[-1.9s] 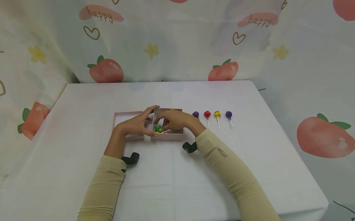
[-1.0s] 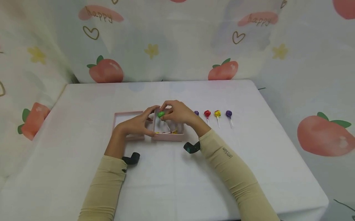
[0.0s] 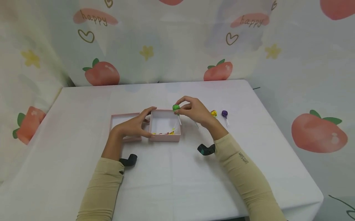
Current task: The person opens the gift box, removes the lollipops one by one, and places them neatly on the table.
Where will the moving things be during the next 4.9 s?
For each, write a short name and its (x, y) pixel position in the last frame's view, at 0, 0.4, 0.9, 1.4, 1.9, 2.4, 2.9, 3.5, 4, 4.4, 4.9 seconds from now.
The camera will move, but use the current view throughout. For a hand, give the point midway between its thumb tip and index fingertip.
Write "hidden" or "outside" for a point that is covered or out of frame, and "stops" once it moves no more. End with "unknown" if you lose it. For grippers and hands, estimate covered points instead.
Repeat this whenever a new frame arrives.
green lollipop: (177, 110) (186, 113) (194, 120) (196, 129) (195, 131) (196, 132) (196, 133) (196, 133) stops
right hand: (182, 108) (191, 110) (199, 118) (202, 127) (200, 129) (202, 130) (203, 130) (204, 130) (199, 121) (182, 119) (167, 124)

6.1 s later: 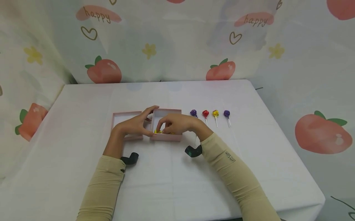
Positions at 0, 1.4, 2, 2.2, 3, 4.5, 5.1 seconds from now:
yellow lollipop: (157, 131) (169, 112) (183, 116) (189, 117) (210, 127) stops
right hand: (168, 131) (176, 123) (192, 128) (199, 127) (216, 137) (216, 141) (215, 137)

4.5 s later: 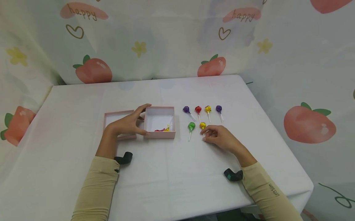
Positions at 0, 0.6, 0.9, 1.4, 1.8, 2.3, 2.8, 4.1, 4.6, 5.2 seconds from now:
right hand: (209, 137) (208, 132) (203, 127) (188, 119) (177, 119) (171, 119) (169, 127) (168, 127) (166, 120) (163, 128)

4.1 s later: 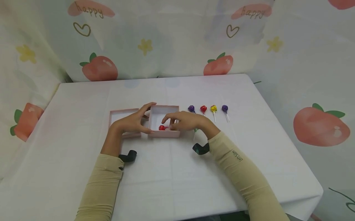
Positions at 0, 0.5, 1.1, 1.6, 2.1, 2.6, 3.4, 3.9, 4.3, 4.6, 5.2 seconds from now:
red lollipop: (163, 128) (163, 127) (162, 128) (160, 128) (158, 120) (164, 113) (185, 111) (204, 114) (213, 122) (219, 125) (220, 129)
right hand: (173, 127) (171, 120) (168, 127) (165, 129) (163, 121) (169, 113) (189, 112) (209, 114) (217, 121) (223, 123) (223, 127)

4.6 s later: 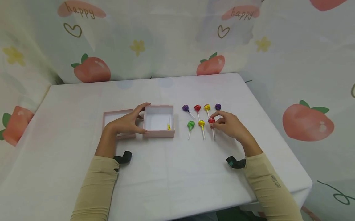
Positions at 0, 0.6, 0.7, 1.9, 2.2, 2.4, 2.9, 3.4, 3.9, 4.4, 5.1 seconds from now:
right hand: (216, 122) (217, 126) (216, 126) (218, 123) (219, 121) (217, 121) (205, 114) (184, 112) (171, 113) (171, 118) (171, 130)

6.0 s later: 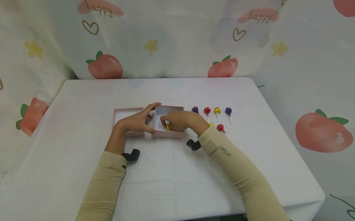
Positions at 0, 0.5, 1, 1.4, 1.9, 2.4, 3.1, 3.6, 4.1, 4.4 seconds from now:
yellow lollipop: (168, 127) (166, 125) (163, 119) (165, 115) (169, 113) (181, 112) (202, 115) (216, 116) (228, 120) (231, 122)
right hand: (174, 128) (170, 126) (168, 119) (170, 115) (174, 112) (185, 112) (206, 113) (220, 115) (232, 118) (236, 121)

